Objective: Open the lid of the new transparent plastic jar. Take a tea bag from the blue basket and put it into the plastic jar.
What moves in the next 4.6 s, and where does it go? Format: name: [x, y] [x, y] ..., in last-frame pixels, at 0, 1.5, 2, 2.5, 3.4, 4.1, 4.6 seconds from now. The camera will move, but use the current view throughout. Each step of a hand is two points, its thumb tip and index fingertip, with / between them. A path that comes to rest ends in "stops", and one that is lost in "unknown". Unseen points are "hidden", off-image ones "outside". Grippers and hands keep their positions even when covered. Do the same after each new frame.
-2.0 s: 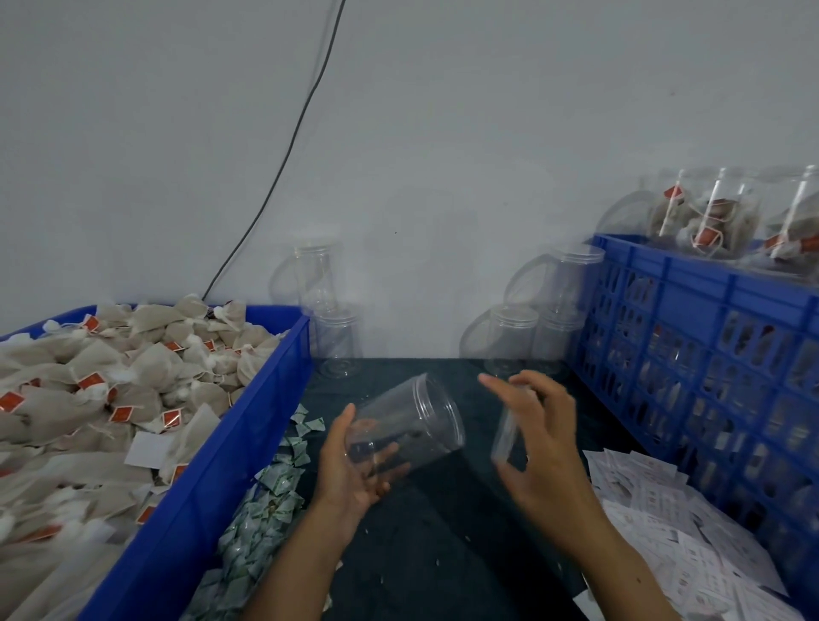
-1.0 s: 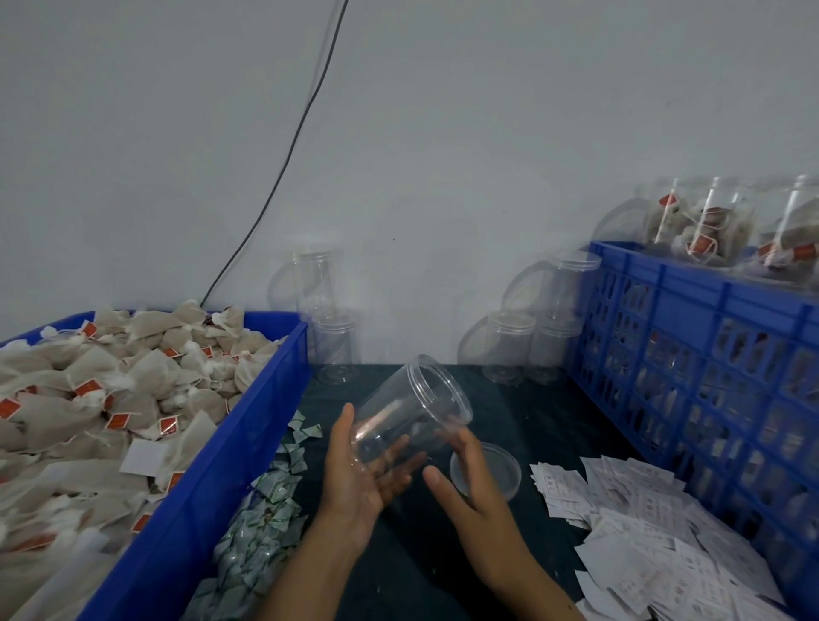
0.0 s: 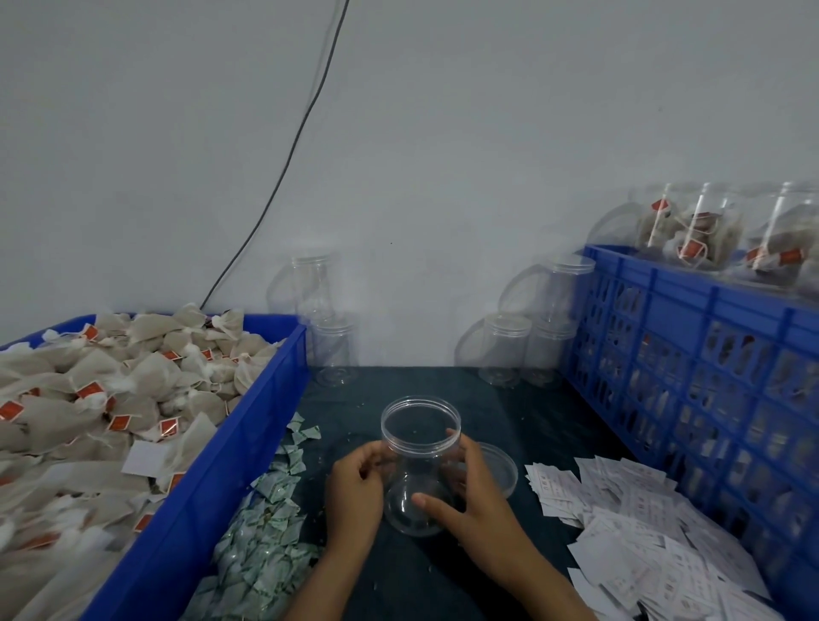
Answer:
tea bag with red tag: hidden hidden hidden [124, 411] [243, 365] [404, 375] [426, 412]
left hand: [375, 477]/[401, 448] [148, 422]/[142, 433] unknown
right hand: [410, 500]/[433, 433] [220, 386]/[194, 386] [146, 384]/[135, 383] [110, 410]/[102, 407] [223, 348]/[239, 331] [399, 373]/[405, 374] [413, 400]/[413, 407]

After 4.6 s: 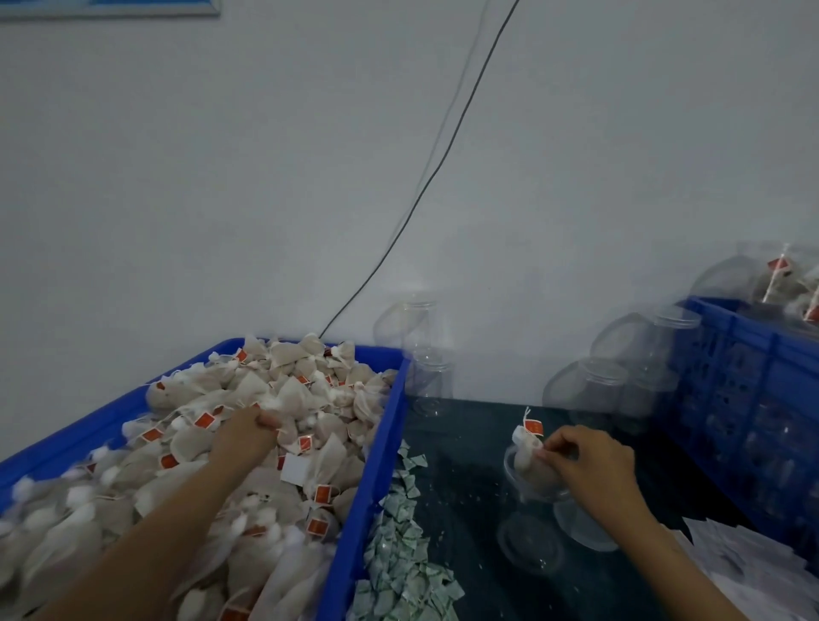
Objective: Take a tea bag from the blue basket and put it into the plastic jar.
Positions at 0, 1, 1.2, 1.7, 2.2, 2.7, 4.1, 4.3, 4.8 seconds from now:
tea bag with red tag: [534, 456] [523, 519] stops
bunch of tea bags with red tags: hidden hidden hidden hidden [321, 391] [332, 391] [358, 367] [413, 361] [505, 377]
left hand: [270, 434]/[280, 427] [312, 432]/[309, 421] [250, 413]/[244, 368] [284, 401]/[275, 389] [332, 385]/[337, 386] [291, 436]/[275, 389] [366, 355]/[374, 357] [414, 344]/[429, 348] [510, 342]/[505, 357]
right hand: [532, 446]/[534, 453] [329, 401]/[321, 408] [314, 417]/[310, 420] [319, 417]/[317, 411] [291, 392]/[309, 364] [333, 391]/[332, 388] [366, 338]/[358, 342] [418, 336]/[406, 341] [491, 331]/[472, 362]

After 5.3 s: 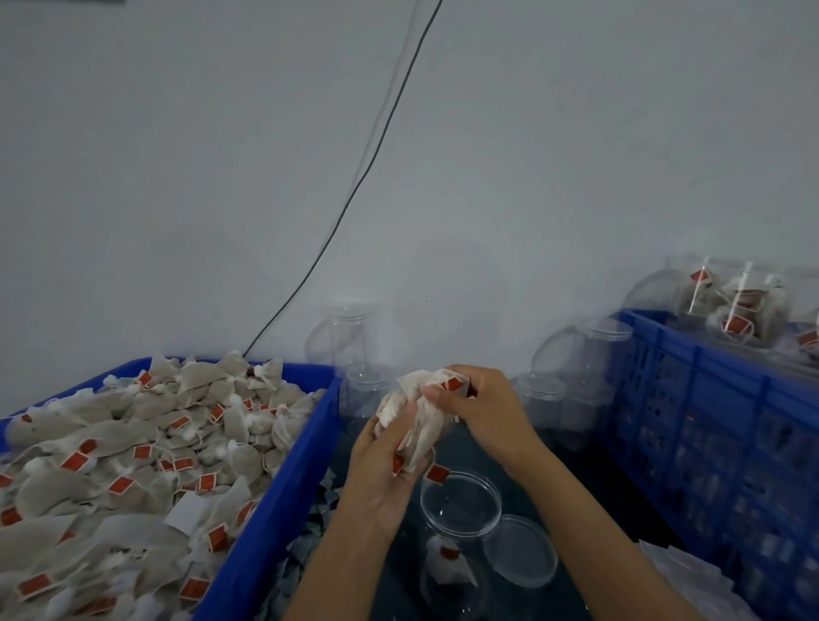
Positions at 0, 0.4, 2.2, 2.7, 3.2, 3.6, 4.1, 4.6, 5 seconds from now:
bunch of tea bags with red tags: [420, 412] [367, 426] [242, 451] [219, 419] [219, 436] [224, 434] [227, 436] [225, 435] [220, 432]
left hand: [417, 404]/[419, 394] [364, 420]/[359, 412] [150, 443]/[139, 445] unknown
right hand: [423, 387]/[425, 400] [369, 400]/[372, 391] [255, 420]/[253, 419] [177, 384]/[225, 389] [214, 418]/[246, 405] [208, 422]/[236, 401] [217, 415]/[242, 400] [216, 412]/[241, 396] [209, 411]/[230, 396]

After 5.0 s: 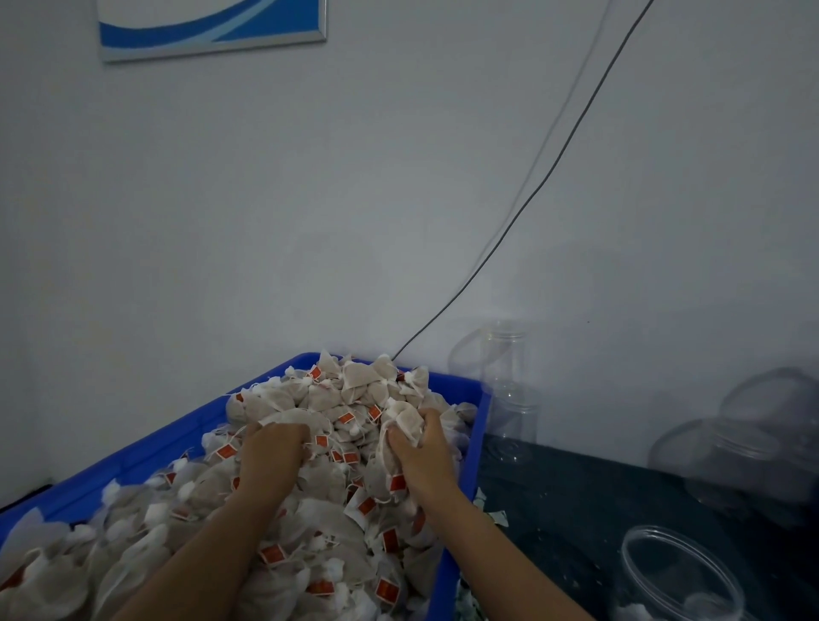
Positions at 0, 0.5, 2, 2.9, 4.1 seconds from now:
bunch of tea bags with red tags: [399, 438] [402, 436] [802, 534] [792, 565] outside
tea bag with red tag: [297, 423] [303, 422] [702, 609] hidden hidden
left hand: [313, 435]/[309, 430] [299, 396]/[276, 382] [723, 453]/[727, 447] [696, 578]/[692, 556] [681, 541]/[685, 528]
right hand: [390, 417]/[407, 403] [392, 415]/[409, 402] [767, 469]/[737, 473] [739, 495]/[737, 520] outside/[777, 479]

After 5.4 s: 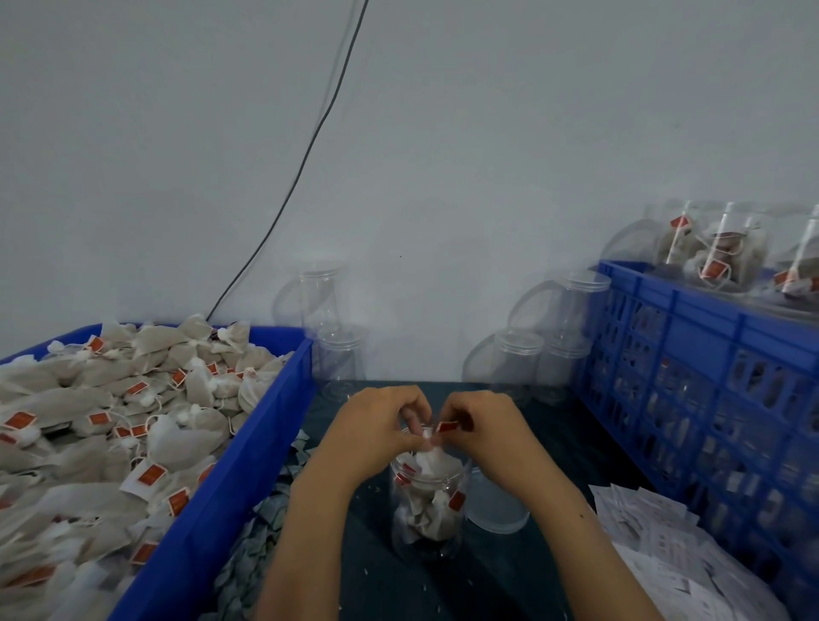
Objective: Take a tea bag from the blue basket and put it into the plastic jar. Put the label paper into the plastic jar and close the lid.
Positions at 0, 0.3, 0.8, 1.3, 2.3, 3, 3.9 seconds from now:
bunch of tea bags with red tags: [433, 457] [430, 463] [428, 494] stops
left hand: [434, 446]/[431, 428] [426, 433]/[433, 433] [397, 408]/[409, 410] [380, 393]/[404, 401] [326, 425]/[341, 426] [312, 502]/[321, 498] [451, 442]/[440, 438]
right hand: [433, 435]/[435, 432] [441, 420]/[421, 417] [427, 464]/[422, 470] [485, 388]/[446, 393] [497, 427]/[471, 411] [539, 500]/[513, 482] [574, 512]/[556, 486]

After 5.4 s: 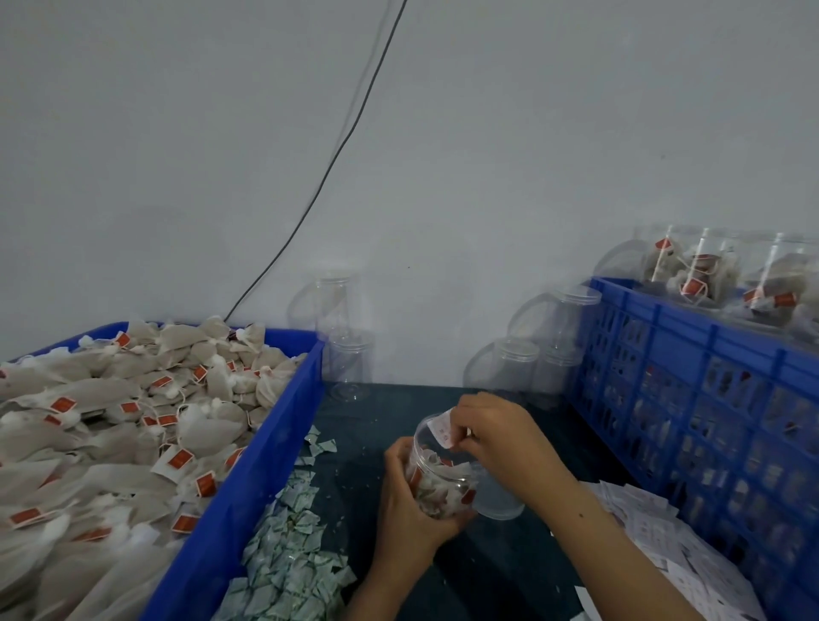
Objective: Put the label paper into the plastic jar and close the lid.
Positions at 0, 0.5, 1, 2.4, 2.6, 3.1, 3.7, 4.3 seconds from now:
clear plastic jar: [443, 471] [444, 466] [439, 465] [464, 490] [464, 483] [471, 479] [615, 402] outside
clear round jar lid: [495, 493] [495, 493] [493, 476] [470, 425] [473, 422] [485, 425] [638, 326] outside
bunch of tea bags with red tags: [442, 487] [440, 482] [435, 483] [462, 500] [461, 492] [468, 488] [611, 399] outside
left hand: [482, 515]/[423, 438] [482, 517]/[423, 439] [471, 517]/[422, 440] [477, 512]/[461, 451] [481, 517]/[459, 443] [493, 529]/[465, 436] [657, 414]/[609, 352] outside
right hand: [452, 434]/[452, 437] [501, 399]/[473, 389] [470, 506]/[500, 416] [450, 423]/[429, 403] [448, 423]/[429, 401] [454, 436]/[450, 395] [613, 332]/[639, 303] outside

